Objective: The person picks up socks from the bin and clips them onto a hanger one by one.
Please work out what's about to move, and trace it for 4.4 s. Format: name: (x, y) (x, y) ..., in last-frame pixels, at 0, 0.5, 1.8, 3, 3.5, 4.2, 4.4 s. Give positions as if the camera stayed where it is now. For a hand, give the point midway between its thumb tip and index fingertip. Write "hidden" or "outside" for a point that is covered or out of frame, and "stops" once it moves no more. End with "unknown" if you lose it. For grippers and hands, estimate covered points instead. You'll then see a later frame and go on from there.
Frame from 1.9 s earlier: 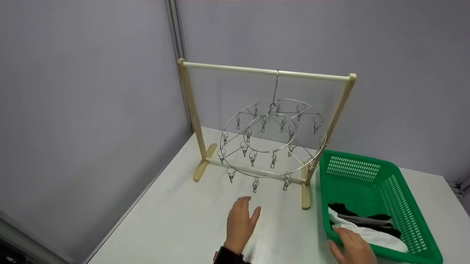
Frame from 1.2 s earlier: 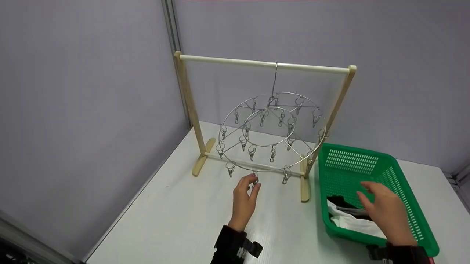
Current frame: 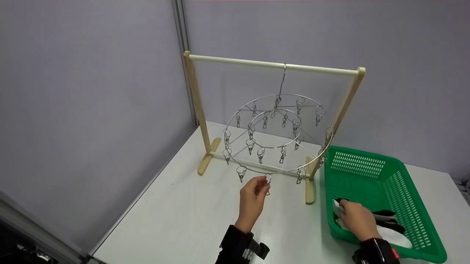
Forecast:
white sock: (341, 213) (354, 202) (283, 219) (278, 214) (280, 214) (260, 217) (256, 211)
right hand: (338, 211) (353, 195) (284, 212) (278, 203) (278, 201) (312, 172) (312, 167)

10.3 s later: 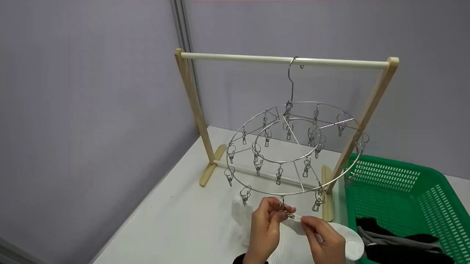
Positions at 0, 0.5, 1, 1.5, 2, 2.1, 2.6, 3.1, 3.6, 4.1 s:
white sock: (323, 234) (297, 231) (296, 233) (294, 234) (293, 234) (291, 233) (281, 229) (244, 207) stops
left hand: (283, 209) (287, 212) (286, 212) (287, 214) (286, 209) (286, 207) (276, 200) (284, 203) (281, 200) (275, 199)
right hand: (302, 222) (301, 223) (298, 222) (298, 222) (316, 216) (311, 215) (302, 213) (283, 222) (271, 227) (342, 222)

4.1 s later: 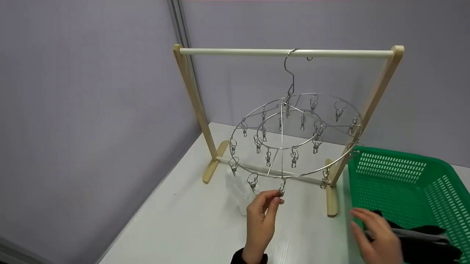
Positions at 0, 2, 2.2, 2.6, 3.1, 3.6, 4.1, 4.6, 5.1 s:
white sock: hidden (374, 239) (375, 239) (384, 231) (396, 223) (385, 223) (367, 220) (330, 223) (298, 233)
right hand: (346, 217) (370, 255) (374, 254) unknown

